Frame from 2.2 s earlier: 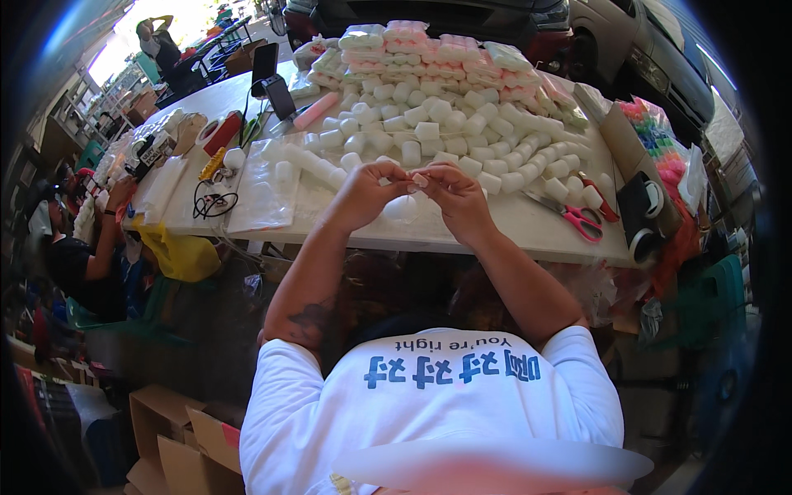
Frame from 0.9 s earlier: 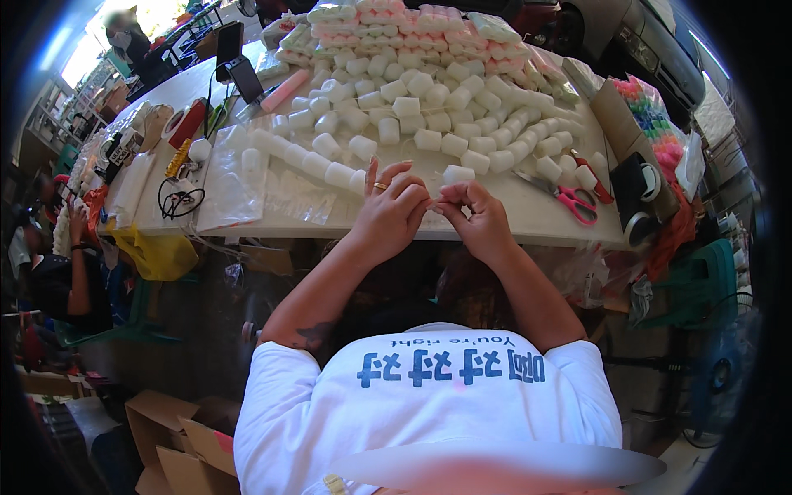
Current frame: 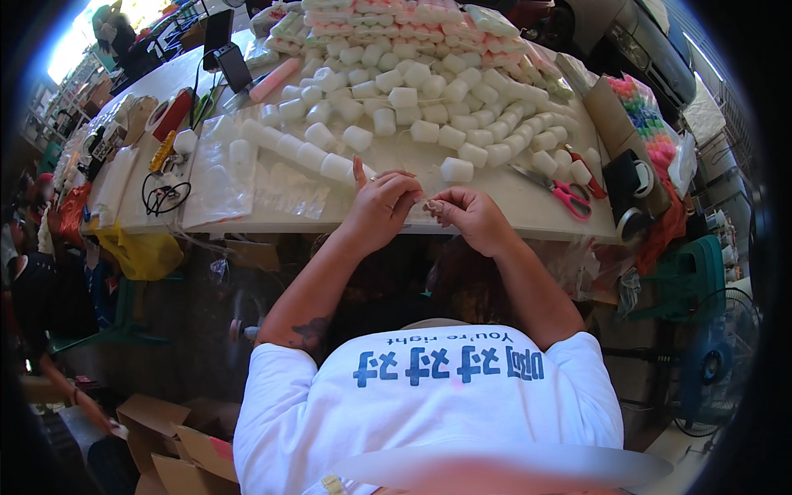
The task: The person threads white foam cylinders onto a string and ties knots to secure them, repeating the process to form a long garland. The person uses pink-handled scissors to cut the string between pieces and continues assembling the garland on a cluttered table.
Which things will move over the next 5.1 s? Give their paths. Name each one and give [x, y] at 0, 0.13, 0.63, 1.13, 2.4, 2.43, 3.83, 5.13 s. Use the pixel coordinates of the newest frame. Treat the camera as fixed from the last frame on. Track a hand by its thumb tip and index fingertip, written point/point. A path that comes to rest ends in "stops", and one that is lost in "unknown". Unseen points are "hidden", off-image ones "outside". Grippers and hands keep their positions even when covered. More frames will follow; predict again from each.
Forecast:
white foam cylinder: hidden hidden hidden hidden hidden hidden [396, 193] [419, 195]
left hand: [416, 195]/[416, 196] [412, 192]/[412, 191] [409, 186]/[410, 188] [411, 191]/[409, 193] [415, 199]/[410, 201] [415, 197]/[411, 199] [396, 211]/[402, 176] [412, 207]/[420, 177]
right hand: [434, 205]/[428, 207] [427, 202]/[418, 204] [419, 200]/[414, 197] [417, 206]/[408, 202] [424, 210]/[424, 205] [426, 209]/[426, 203] [434, 201]/[429, 195] [449, 194]/[441, 195]

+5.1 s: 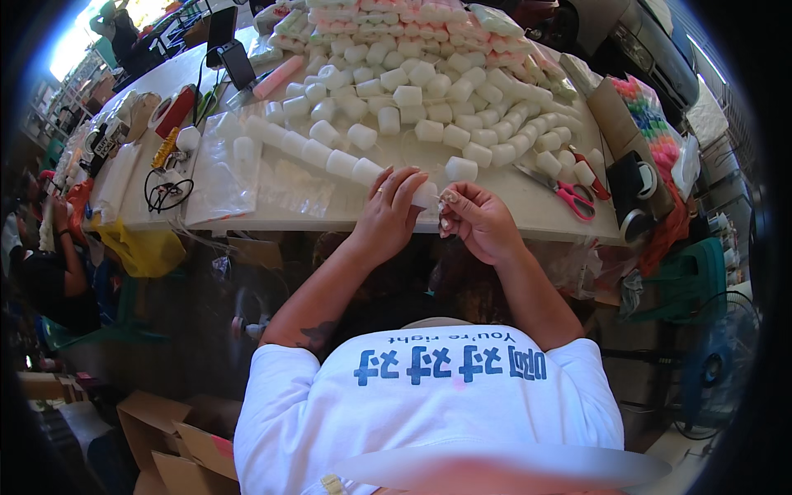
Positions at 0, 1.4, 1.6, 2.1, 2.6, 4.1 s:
pink-handled scissors: [559, 189] [559, 189] [559, 189] [559, 189] [559, 189] [592, 193]
string of white cylinders: [317, 155] [316, 154] [316, 152] [316, 153] [319, 153] [294, 148]
left hand: [416, 205]/[424, 176] [432, 209]/[435, 175] [434, 207]/[439, 172] [434, 204]/[441, 172] [432, 206]/[434, 172] [432, 194]/[418, 183]
right hand: [454, 193]/[445, 194] [450, 198]/[451, 191] [453, 197]/[454, 192] [449, 196]/[452, 181] [440, 189]/[435, 172] [542, 210]/[545, 184]

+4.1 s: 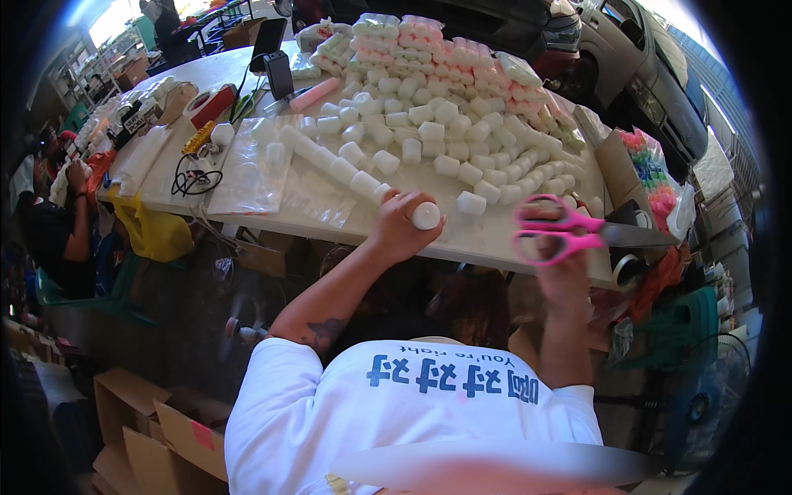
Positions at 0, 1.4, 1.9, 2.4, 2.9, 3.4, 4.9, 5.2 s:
pink-handled scissors: [587, 233] [506, 194] [530, 243] [565, 265] [522, 255] [474, 243] [562, 253] [578, 251]
white foam cylinder: [426, 217] [424, 218] [429, 217] [433, 221] [434, 219] [373, 176] [496, 126] hidden
left hand: [442, 221]/[431, 210] [440, 221]/[431, 211] [449, 219]/[437, 208] [447, 218]/[438, 211] [445, 217]/[436, 207] [382, 160]/[384, 162] [507, 157]/[486, 139] [404, 180]/[413, 162]
right hand: [539, 243]/[544, 220] [460, 230]/[464, 206] [473, 259]/[495, 215] [480, 252]/[505, 215] [455, 248]/[456, 233] [457, 280]/[446, 250] [554, 275]/[562, 261] [590, 268]/[589, 248]

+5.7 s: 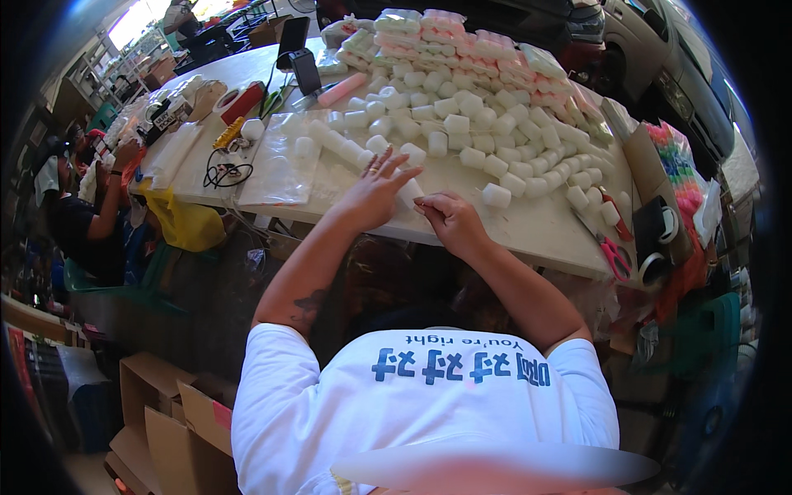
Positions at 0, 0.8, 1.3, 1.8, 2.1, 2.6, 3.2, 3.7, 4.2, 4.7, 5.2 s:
string of white cylinders: [353, 153] [351, 162] [399, 165] [409, 166] [409, 166] [411, 165] [412, 165] [411, 165] stops
white foam cylinder: [410, 194] [473, 201] [482, 216] [478, 211] [497, 206] [495, 198] stops
left hand: [388, 195]/[417, 168] [400, 196]/[413, 171] [466, 238]/[481, 199] [462, 229]/[468, 201] [479, 238]/[482, 205] [501, 258]/[498, 256] [506, 251]/[508, 245] [503, 248]/[505, 241] [496, 228]/[498, 227] [493, 229]/[487, 230] [494, 233]/[483, 236]
right hand: [426, 211]/[424, 195] [564, 219]/[561, 214] [543, 218]/[536, 211] [531, 233]/[527, 220] [515, 251]/[518, 242] [512, 263]/[514, 253] [519, 257]/[522, 251] [525, 249]/[526, 242] [503, 244]/[500, 241] [509, 240]/[496, 234] [503, 243]/[501, 238]

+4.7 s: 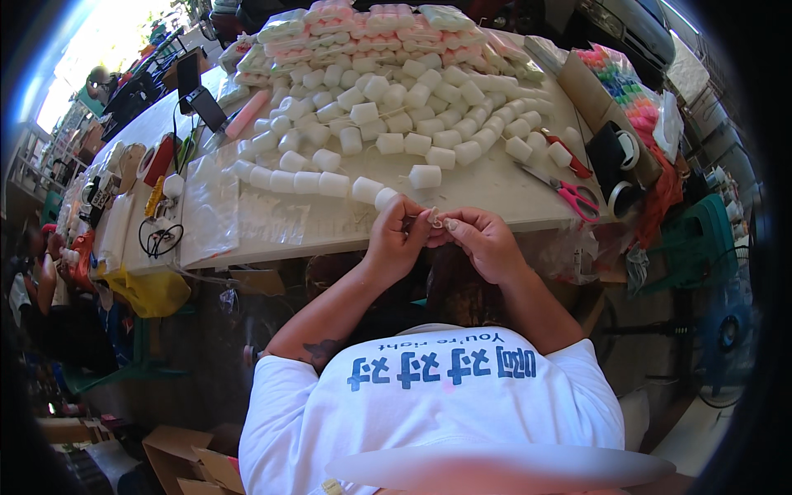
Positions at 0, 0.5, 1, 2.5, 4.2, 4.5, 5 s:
pink-handled scissors: [561, 188] [561, 188] [561, 188] [561, 188] [563, 195] [558, 202] [623, 242]
string of white cylinders: [308, 182] [305, 184] [308, 183] [307, 181] [274, 228] [274, 209] [282, 202]
white foam cylinder: [386, 199] [386, 199] [386, 199] [386, 199] [392, 195] [396, 191] [408, 199]
left hand: [429, 216]/[423, 218] [432, 219]/[420, 225] [424, 210]/[415, 219] [425, 217]/[419, 221] [421, 192]/[404, 154] [428, 197]/[410, 162] [427, 205]/[413, 173]
right hand: [448, 224]/[432, 221] [445, 226]/[441, 221] [455, 216]/[449, 206] [439, 230]/[435, 219] [587, 220]/[585, 208] [576, 229]/[576, 213] [520, 228]/[533, 177]

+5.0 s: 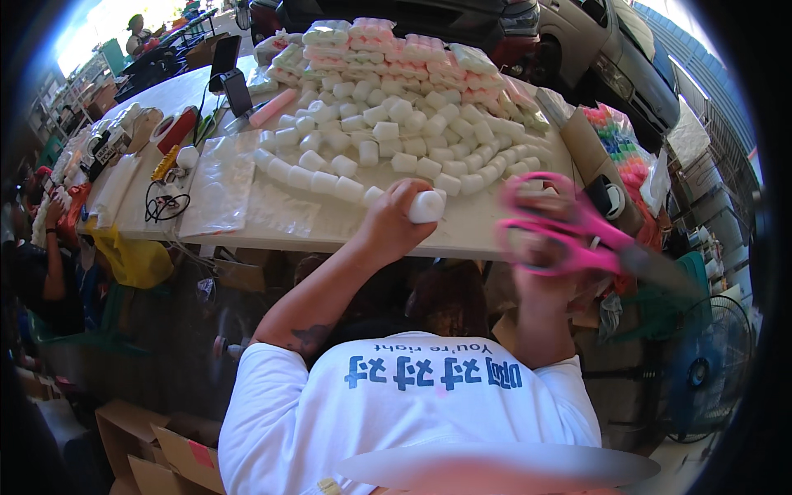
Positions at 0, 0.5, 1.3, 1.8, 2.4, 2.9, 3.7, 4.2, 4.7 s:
pink-handled scissors: [600, 247] [561, 206] [394, 252] [534, 244] [535, 224] [532, 213] stops
string of white cylinders: [324, 183] [325, 181] [300, 183] [342, 176] [342, 176] [317, 171] [340, 174] [361, 179] [348, 176]
white foam cylinder: [426, 207] [423, 207] [334, 173] [444, 189] hidden hidden hidden hidden hidden
left hand: [431, 221]/[425, 191] [430, 219]/[424, 193] [322, 155]/[337, 138] [442, 204]/[431, 172] [359, 193]/[374, 173] [365, 214]/[379, 187] [401, 234]/[407, 217] [418, 249]/[419, 241] [408, 233]/[410, 227]
right hand: [519, 239]/[534, 201] [485, 224]/[500, 187] [408, 264]/[396, 284] [525, 268]/[534, 266] [551, 235]/[550, 222] [403, 236]/[399, 231] [423, 241]/[419, 234] [437, 237]/[437, 230] [422, 242]/[414, 243]

